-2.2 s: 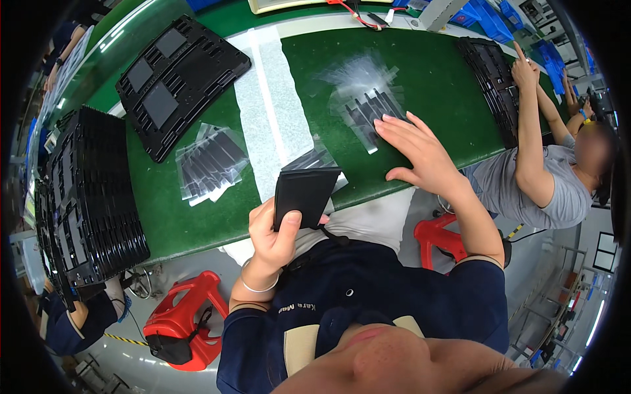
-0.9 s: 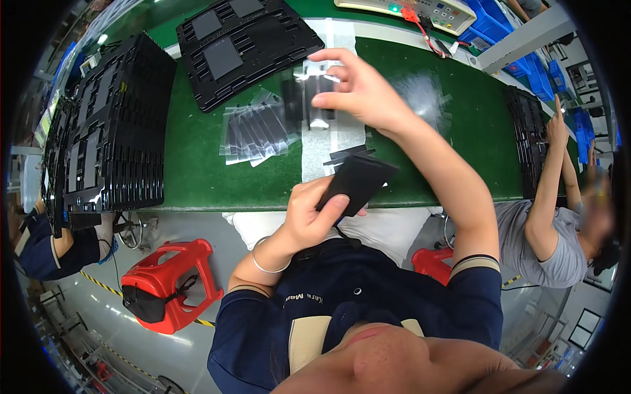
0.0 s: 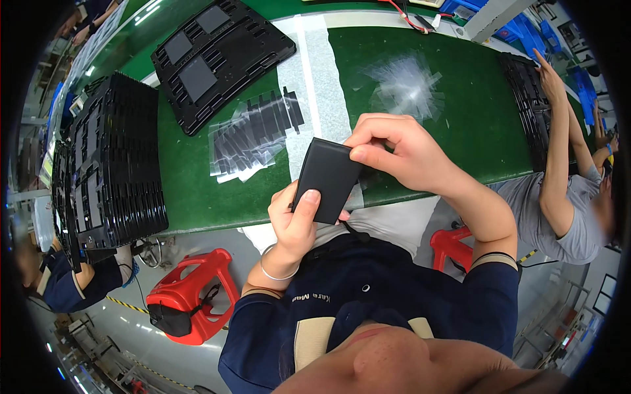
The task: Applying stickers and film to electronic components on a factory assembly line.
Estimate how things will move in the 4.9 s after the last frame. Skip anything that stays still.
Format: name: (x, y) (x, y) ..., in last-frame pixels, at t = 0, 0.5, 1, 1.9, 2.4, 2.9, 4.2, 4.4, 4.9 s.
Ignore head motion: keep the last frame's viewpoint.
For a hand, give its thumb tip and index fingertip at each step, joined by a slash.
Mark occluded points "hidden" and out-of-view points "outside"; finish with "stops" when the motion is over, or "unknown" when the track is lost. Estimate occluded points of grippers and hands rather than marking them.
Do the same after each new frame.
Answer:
flat black rectangular battery: (328, 180) (320, 165) (190, 49) (235, 44) stops
clear sheet of black strip stickers: (346, 157) (346, 157) (331, 169) (338, 168) (348, 192) (350, 99) (321, 138) (318, 144) (322, 138)
left hand: (311, 188)/(332, 186) (313, 180)/(326, 163) (196, 59)/(186, 54) (249, 66)/(239, 49) (253, 56)/(248, 40) (249, 54)/(253, 35) (315, 132)/(312, 124) (314, 138)/(311, 121) (198, 82)/(187, 71)
right hand: (354, 154)/(353, 154) (341, 134)/(344, 132) (351, 199)/(342, 182) (367, 218)/(337, 176) (365, 210)/(351, 202) (359, 107)/(341, 107) (381, 81)/(383, 67) (375, 73)/(377, 50) (364, 83)/(363, 69)

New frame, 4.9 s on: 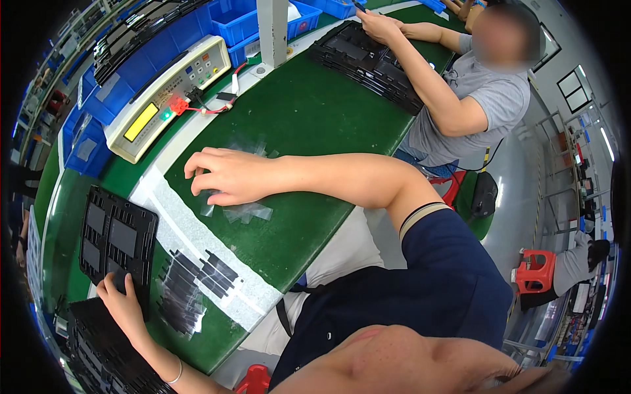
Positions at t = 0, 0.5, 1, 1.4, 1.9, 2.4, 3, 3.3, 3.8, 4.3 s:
flat black rectangular battery: (117, 277) (119, 276) (103, 279) (191, 240) (211, 270) (212, 265) (233, 270) (233, 278) (213, 269) (226, 272)
left hand: (122, 277)/(110, 272) (126, 282)/(114, 270) (102, 282)/(95, 274) (214, 275)/(195, 260) (219, 269)/(239, 266) (217, 269)/(234, 262) (237, 277)/(246, 280) (236, 279)/(248, 287) (217, 270)/(237, 270) (228, 272)/(247, 283)
right hand: (214, 202)/(203, 195) (218, 213)/(205, 206) (212, 228)/(200, 221) (194, 230)/(194, 230) (206, 237)/(211, 238) (231, 260)/(220, 267) (209, 228)/(216, 238) (219, 254)/(227, 246) (211, 239)/(208, 240) (209, 235)/(229, 244)

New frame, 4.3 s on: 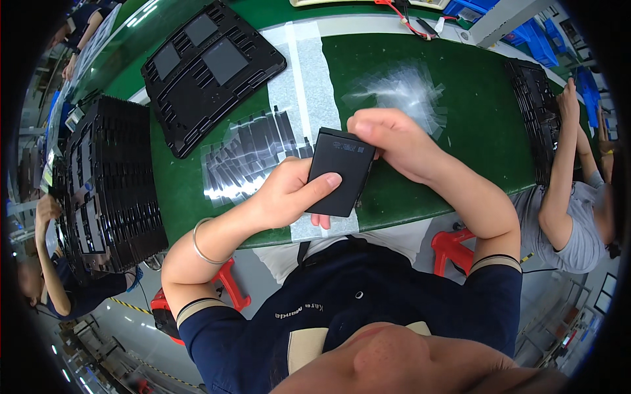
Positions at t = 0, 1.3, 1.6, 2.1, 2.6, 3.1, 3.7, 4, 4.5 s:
flat black rectangular battery: (338, 172) (335, 164) (335, 164) (326, 153) (319, 149) (321, 148) (326, 152) (331, 194) (375, 157)
left hand: (335, 174)/(339, 197) (334, 168)/(349, 183) (334, 169)/(350, 180) (327, 158)/(343, 168) (316, 156)/(341, 166) (315, 146)/(338, 169) (319, 152)/(342, 176) (340, 192)/(358, 186) (306, 211)/(317, 173)
right hand: (354, 125)/(361, 150) (349, 149)/(344, 118) (352, 155)/(346, 113) (354, 148)/(334, 90) (358, 131)/(334, 122) (355, 153)/(330, 139) (354, 170)/(324, 141) (364, 231)/(313, 177) (396, 177)/(368, 145)

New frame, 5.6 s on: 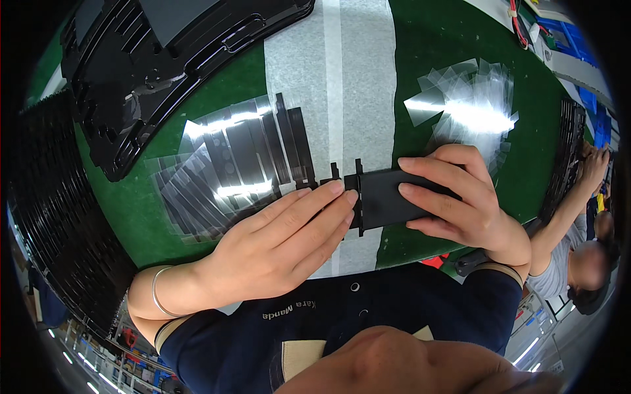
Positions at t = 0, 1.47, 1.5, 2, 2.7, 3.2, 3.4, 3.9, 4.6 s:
flat black rectangular battery: (399, 196) (398, 196) (398, 196) (399, 193) (399, 194) (404, 186) (406, 191) (403, 167) (362, 298)
clear sheet of black strip stickers: (333, 192) (333, 192) (333, 192) (333, 192) (333, 192) (333, 192) (333, 192) (333, 192) (347, 243)
left hand: (319, 244)/(338, 214) (315, 243)/(337, 214) (315, 243)/(337, 214) (314, 248)/(337, 214) (317, 248)/(354, 218) (312, 241)/(356, 214) (313, 236)/(357, 211) (316, 231)/(357, 217) (360, 308)/(370, 288)
right hand: (424, 223)/(413, 187) (422, 224)/(411, 188) (422, 224)/(411, 189) (420, 230)/(409, 193) (419, 234)/(408, 198) (440, 204)/(429, 168) (438, 207)/(429, 172) (422, 169)/(412, 135) (373, 301)/(391, 283)

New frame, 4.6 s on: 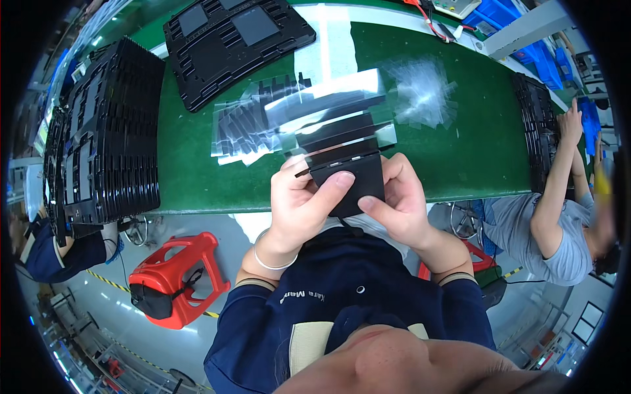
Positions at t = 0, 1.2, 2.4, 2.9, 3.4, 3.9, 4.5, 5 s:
flat black rectangular battery: (350, 183) (379, 181) (382, 178) (382, 186) (373, 181) (361, 179) (364, 179) (364, 173)
clear sheet of black strip stickers: (330, 118) (367, 133) stops
left hand: (347, 180)/(350, 151) (352, 185)/(355, 170) (350, 174)/(349, 164) (362, 168)/(355, 159) (360, 182)/(353, 147) (358, 189)/(364, 166) (359, 184)/(364, 165) (352, 184)/(365, 177)
right hand: (364, 200)/(375, 182) (376, 188)/(379, 170) (376, 185)/(383, 168) (369, 186)/(386, 175) (375, 183)/(383, 166) (382, 176)/(395, 166) (377, 182)/(378, 166) (385, 164)/(385, 146)

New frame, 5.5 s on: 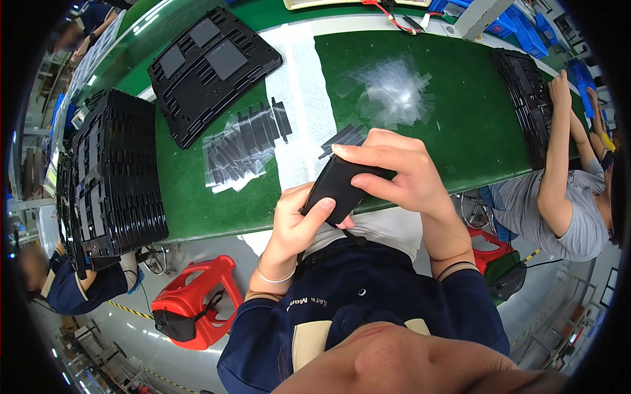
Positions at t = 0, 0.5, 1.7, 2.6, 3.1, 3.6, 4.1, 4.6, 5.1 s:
flat black rectangular battery: (341, 187) (328, 184) (346, 185) (333, 180) (325, 179) (170, 92) (186, 94) stops
clear sheet of black strip stickers: (343, 140) (343, 140) (343, 140) (343, 140) (343, 140) (342, 156) (347, 162) (361, 185) (353, 134)
left hand: (331, 198)/(344, 197) (310, 195)/(333, 187) (334, 196)/(345, 197) (315, 190)/(334, 190) (306, 189)/(324, 181) (177, 99)/(169, 91) (200, 110)/(194, 94) (202, 107)/(189, 86) (201, 97)/(191, 89)
right hand: (356, 184)/(340, 149) (340, 183)/(354, 158) (341, 160)/(360, 163) (355, 155)/(366, 162) (364, 165)/(352, 155) (352, 201)/(345, 152) (358, 209)/(350, 169) (369, 195)/(359, 190) (364, 126)/(346, 132)

